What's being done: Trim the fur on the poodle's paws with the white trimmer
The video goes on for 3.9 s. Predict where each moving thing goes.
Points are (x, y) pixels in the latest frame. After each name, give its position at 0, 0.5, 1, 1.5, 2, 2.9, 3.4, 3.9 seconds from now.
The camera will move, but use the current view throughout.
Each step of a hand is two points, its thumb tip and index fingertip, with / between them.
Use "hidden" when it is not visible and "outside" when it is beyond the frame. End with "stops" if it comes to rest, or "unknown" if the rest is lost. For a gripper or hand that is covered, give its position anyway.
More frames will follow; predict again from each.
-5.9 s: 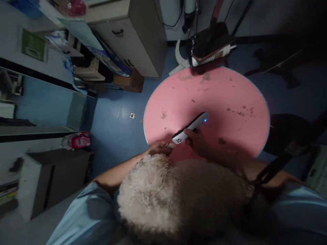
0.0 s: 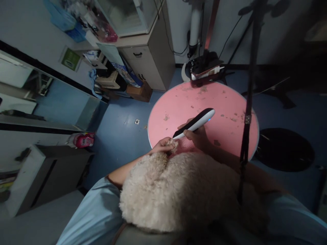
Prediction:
white electric trimmer: (194, 124) (192, 124) (186, 126) (192, 123) (193, 128) (194, 128) (179, 134) (196, 125)
left hand: (176, 145)/(170, 147) (175, 146)/(171, 145) (177, 146)/(172, 145) (177, 144)/(170, 145) (176, 144)/(169, 144) (178, 147)/(177, 146) (176, 152)/(175, 148) (174, 143)/(173, 139)
right hand: (183, 132)/(184, 128) (184, 130)/(185, 129) (177, 138)/(180, 133) (179, 129)/(184, 131) (180, 134)/(181, 132) (185, 132)/(189, 130) (176, 149)/(175, 143) (184, 129)/(186, 127)

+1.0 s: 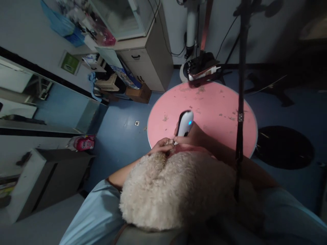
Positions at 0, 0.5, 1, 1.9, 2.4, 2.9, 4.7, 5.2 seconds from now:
white electric trimmer: (184, 126) (190, 123) (191, 128) (192, 128) (178, 134) (194, 124) (194, 135) (188, 136)
left hand: (176, 146)/(171, 145) (175, 144)/(169, 145) (175, 144)/(169, 144) (176, 147)/(176, 146) (176, 152)/(174, 148) (173, 143)/(172, 139) (172, 146)/(174, 139) (173, 149)/(176, 141)
right hand: (175, 137)/(178, 133) (177, 129)/(183, 131) (178, 134)/(180, 131) (184, 131)/(187, 130) (174, 149)/(174, 142) (183, 129)/(185, 126) (182, 146)/(183, 134) (180, 147)/(176, 135)

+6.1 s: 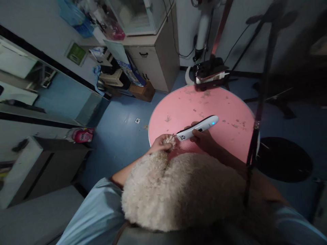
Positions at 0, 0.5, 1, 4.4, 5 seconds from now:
white electric trimmer: (197, 128) (194, 128) (172, 128) (192, 134) (189, 127)
left hand: (174, 145)/(173, 138) (177, 148)/(174, 139) (177, 149)/(175, 141) (171, 144)/(171, 144) (176, 147)/(169, 146)
right hand: (190, 132)/(191, 126) (185, 137)/(187, 129) (173, 141)/(174, 136) (184, 143)/(181, 133) (179, 133)/(181, 130)

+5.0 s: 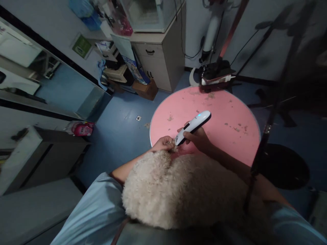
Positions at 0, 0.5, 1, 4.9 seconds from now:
white electric trimmer: (193, 127) (194, 133) (195, 129) (138, 237)
right hand: (183, 132)/(185, 130) (183, 134)/(186, 133) (189, 134)/(189, 127) (136, 232)/(142, 227)

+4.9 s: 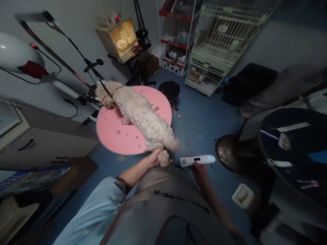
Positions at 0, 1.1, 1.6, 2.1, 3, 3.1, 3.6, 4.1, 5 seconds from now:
white electric trimmer: (198, 160) (183, 152) (173, 171) (170, 181) (165, 179) (164, 169) (153, 168) (158, 156) (176, 139)
cream poodle: hidden (109, 108) (107, 107) (100, 108) (86, 105) (85, 104) (82, 104) (90, 102) (103, 101)
right hand: (193, 161)/(193, 159) (179, 155)/(180, 151) (162, 170)/(173, 162) (158, 172)/(163, 166) (152, 172)/(159, 162) (151, 170)/(161, 157) (145, 165)/(150, 157) (146, 156)/(155, 147) (168, 146)/(164, 135)

